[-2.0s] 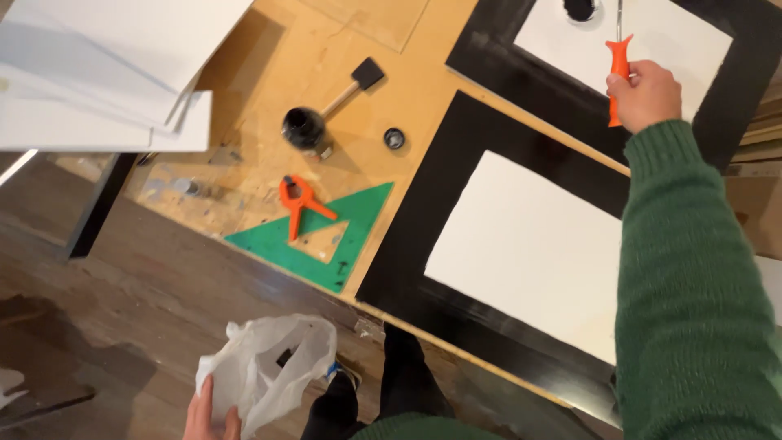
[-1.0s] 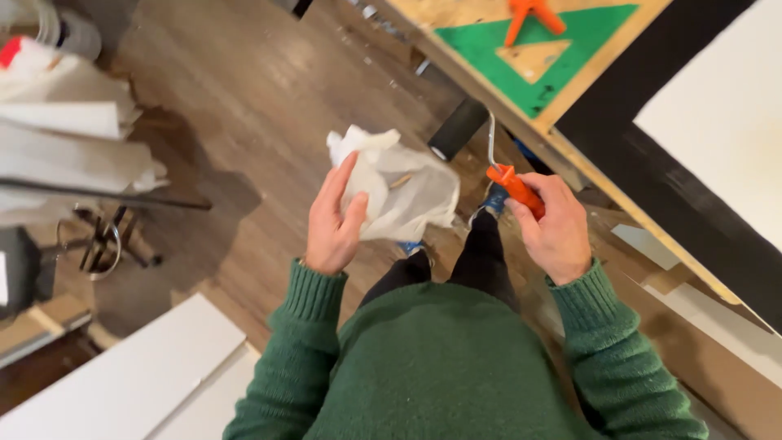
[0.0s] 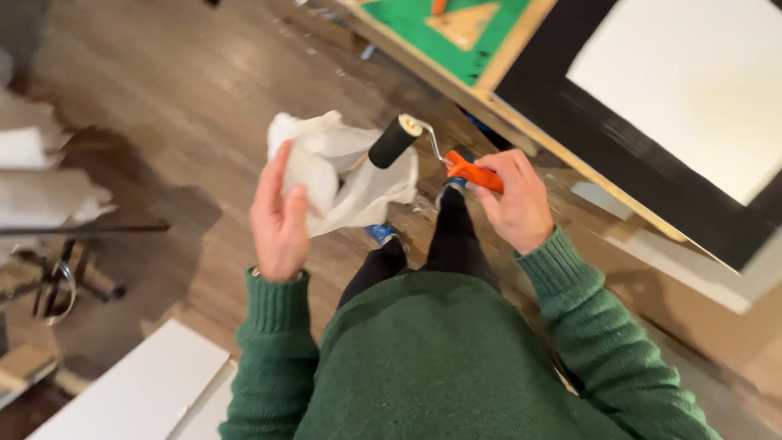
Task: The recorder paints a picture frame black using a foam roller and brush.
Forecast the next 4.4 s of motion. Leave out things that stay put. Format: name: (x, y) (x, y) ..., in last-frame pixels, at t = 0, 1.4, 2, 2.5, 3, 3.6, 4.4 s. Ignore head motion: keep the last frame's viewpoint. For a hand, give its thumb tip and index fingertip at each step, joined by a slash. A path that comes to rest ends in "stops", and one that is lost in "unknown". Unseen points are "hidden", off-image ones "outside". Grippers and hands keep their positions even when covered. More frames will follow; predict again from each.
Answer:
foam paint roller with orange handle: (447, 161) (494, 169) (475, 190) (469, 190) (465, 192) (457, 202) (457, 204)
white plastic bag: (342, 174) (396, 179) (381, 169) (380, 176) (370, 173) stops
left hand: (303, 189)/(292, 143) (346, 182)/(342, 135) (338, 176)/(334, 132) (333, 179)/(330, 135) (330, 178)/(327, 136) (330, 178)/(326, 138) (333, 181)/(332, 144)
right hand: (477, 187)/(483, 165) (524, 195)/(532, 171) (506, 205)/(484, 223) (499, 203)/(480, 224) (496, 204)/(477, 225) (481, 220)/(471, 226) (481, 222)/(470, 226)

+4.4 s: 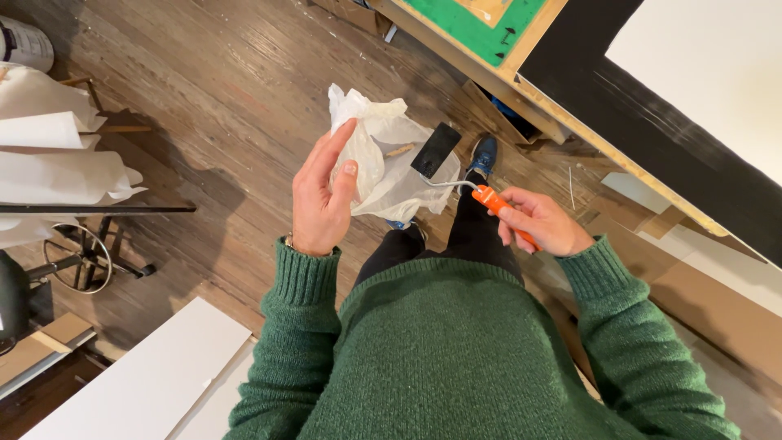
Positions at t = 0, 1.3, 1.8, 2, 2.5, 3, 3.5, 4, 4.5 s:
foam paint roller with orange handle: (478, 191) hidden hidden hidden outside (774, 260) (677, 147) (685, 136) (736, 212)
white plastic bag: (389, 160) (466, 167) (483, 166) (490, 158) (466, 140) (444, 123) (448, 131) (458, 131) (452, 140)
left hand: (350, 163)/(350, 125) (437, 191)/(439, 165) (451, 187)/(449, 161) (458, 173)/(457, 149) (433, 154)/(436, 133) (424, 147)/(431, 132) (428, 155)/(435, 137) (438, 153)/(445, 135) (434, 158)/(439, 142)

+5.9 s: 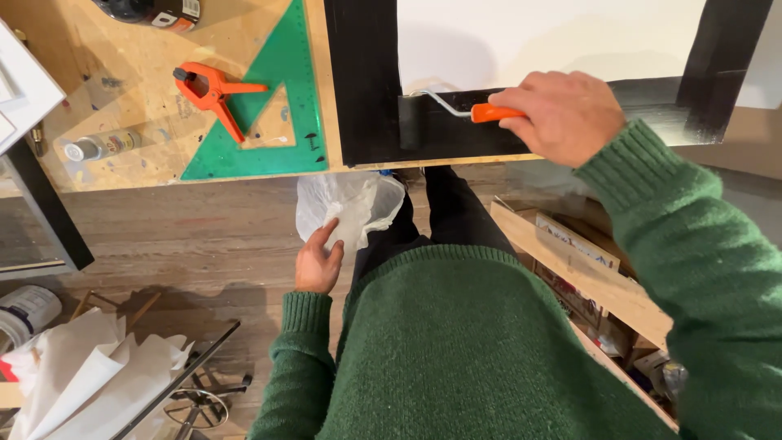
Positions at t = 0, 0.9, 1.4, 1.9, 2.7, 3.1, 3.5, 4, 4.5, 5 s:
foam paint roller with orange handle: (474, 114) (656, 139) (588, 132) (646, 129) (587, 118) (485, 130) (526, 131) (607, 131) (686, 134) (689, 117)
white plastic bag: (349, 208) (354, 209) (355, 209) (353, 211) (353, 210) (352, 210) (338, 209) (342, 208) (383, 207) (399, 206)
left hand: (341, 243)/(335, 219) (346, 242)/(341, 219) (348, 247)/(343, 224) (350, 245)/(344, 222) (350, 245)/(346, 222) (346, 245)/(341, 223) (336, 243)/(333, 221) (340, 240)/(337, 218) (371, 241)/(366, 218) (389, 244)/(383, 223)
right hand: (503, 125)/(498, 102) (690, 151)/(683, 130) (617, 134)/(620, 132) (668, 135)/(668, 132) (612, 120)/(615, 119) (507, 131)/(515, 135) (546, 133)/(551, 135) (628, 134)/(639, 134) (722, 138)/(719, 139) (717, 119)/(721, 118)

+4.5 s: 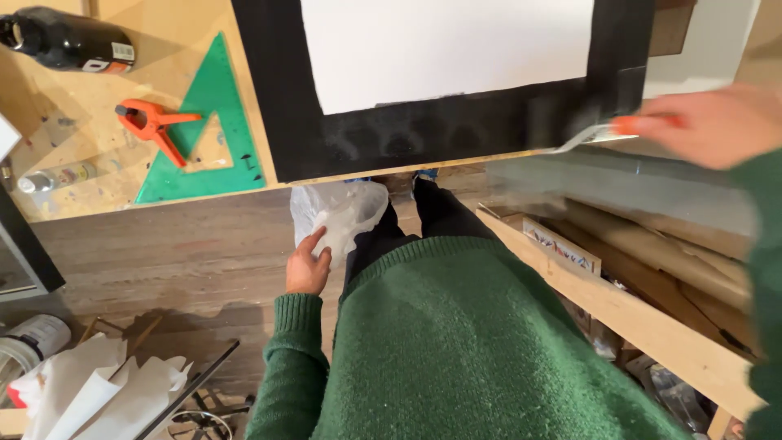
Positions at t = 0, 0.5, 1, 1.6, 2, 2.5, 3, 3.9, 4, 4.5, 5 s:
foam paint roller with orange handle: (613, 126) (612, 110) (755, 138) (621, 220) (590, 239) (527, 223) (528, 217) (415, 210) (390, 221) (343, 293) (336, 299)
white plastic bag: (338, 216) (353, 214) (358, 215) (325, 218) (286, 222) (264, 224) (268, 217) (268, 247) (264, 276) (272, 346) (287, 379)
left hand: (328, 250)/(323, 228) (345, 251)/(340, 231) (345, 249)/(339, 229) (312, 252)/(309, 230) (278, 250)/(277, 228) (260, 245)/(260, 224) (258, 238)/(257, 215) (256, 295)/(233, 273) (260, 329)/(233, 303) (283, 405)/(254, 386) (306, 427)/(279, 407)
right hand: (643, 128)/(646, 128) (633, 109)/(644, 108) (758, 153)/(728, 160) (624, 224)/(596, 235) (602, 246)/(566, 251) (508, 241)/(527, 235) (508, 242)/(531, 232) (442, 234)/(438, 201) (419, 232)/(406, 208) (372, 287)/(354, 276) (346, 304)/(333, 286)

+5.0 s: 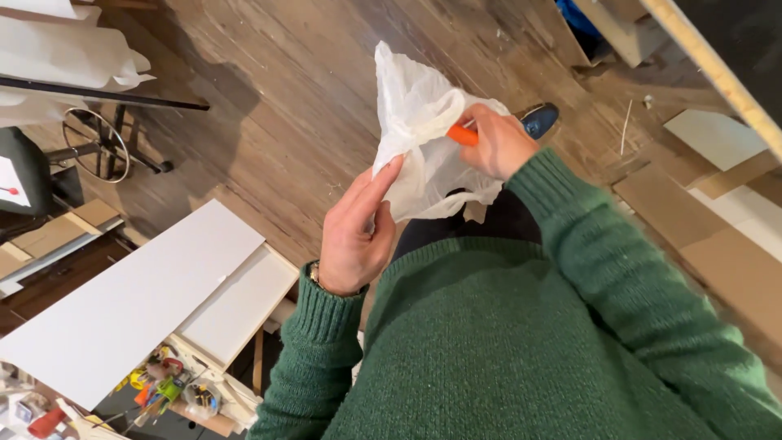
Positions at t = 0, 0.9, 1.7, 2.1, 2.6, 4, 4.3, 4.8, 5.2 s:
foam paint roller with orange handle: (458, 133) (388, 115) (473, 88) (486, 79) (438, 46) hidden hidden (359, 105) (340, 110)
white plastic bag: (428, 141) (349, 149) (511, 92) (562, 86) (523, 63) (398, 67) (383, 142) (369, 114) (348, 120)
left hand: (381, 208)/(397, 158) (255, 215)/(241, 161) (543, 253)/(638, 220) (371, 92)/(350, 28) (408, 96)/(406, 74) (367, 118)/(376, 88) (369, 144)/(364, 132) (375, 125)/(393, 112) (370, 115)/(387, 117)
right hand: (467, 147)/(466, 120) (455, 122)/(453, 98) (523, 89)/(533, 59) (494, 103)/(494, 74) (462, 118)/(455, 91) (361, 147)/(301, 134) (409, 150)/(405, 129) (396, 162)/(400, 128) (390, 157)/(394, 122)

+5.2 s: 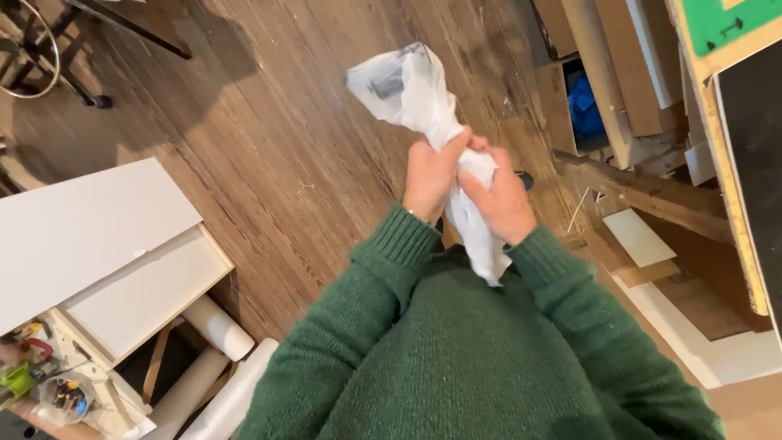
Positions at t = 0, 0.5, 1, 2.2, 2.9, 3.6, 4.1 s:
foam paint roller with orange handle: (434, 116) (426, 111) (414, 130) (380, 168) (267, 310) (193, 416) (163, 427)
white plastic bag: (437, 128) (425, 115) (417, 136) (384, 170) (267, 310) (190, 418) (165, 436)
left hand: (471, 132)/(481, 139) (452, 121)/(461, 131) (441, 127)/(445, 142) (422, 161)/(423, 159) (287, 356)/(272, 347) (185, 419)/(184, 414) (133, 406)/(129, 399)
right hand: (465, 176)/(476, 145) (457, 168)/(452, 152) (460, 174)/(456, 162) (437, 181)/(416, 167) (334, 256)/(331, 253) (235, 358)/(221, 363) (148, 382)/(123, 397)

